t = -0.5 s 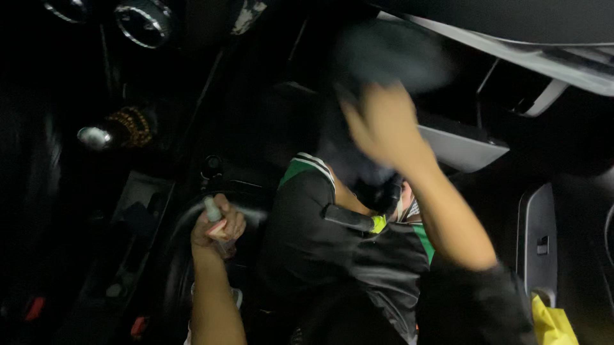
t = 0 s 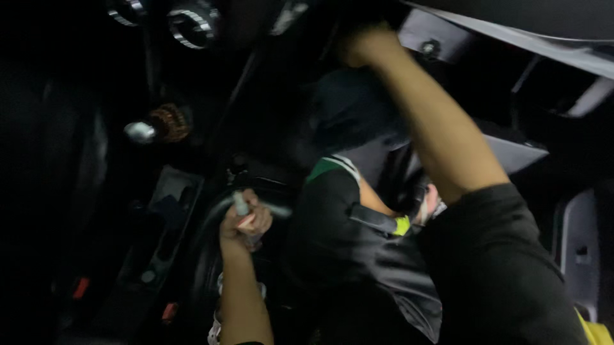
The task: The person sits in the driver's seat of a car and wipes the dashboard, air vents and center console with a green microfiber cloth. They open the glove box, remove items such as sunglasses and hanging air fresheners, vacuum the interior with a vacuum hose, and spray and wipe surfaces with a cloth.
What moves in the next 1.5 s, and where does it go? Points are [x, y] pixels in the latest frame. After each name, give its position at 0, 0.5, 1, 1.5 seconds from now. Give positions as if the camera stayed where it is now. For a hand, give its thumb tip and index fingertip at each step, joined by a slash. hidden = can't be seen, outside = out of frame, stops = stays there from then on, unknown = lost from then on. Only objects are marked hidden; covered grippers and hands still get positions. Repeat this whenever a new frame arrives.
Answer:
dark microfiber cloth: [357, 110] [355, 99] [379, 97] [450, 162]
right hand: [342, 47]/[344, 36] [342, 47]/[346, 38] [352, 44]/[366, 31] [472, 160]/[465, 144]

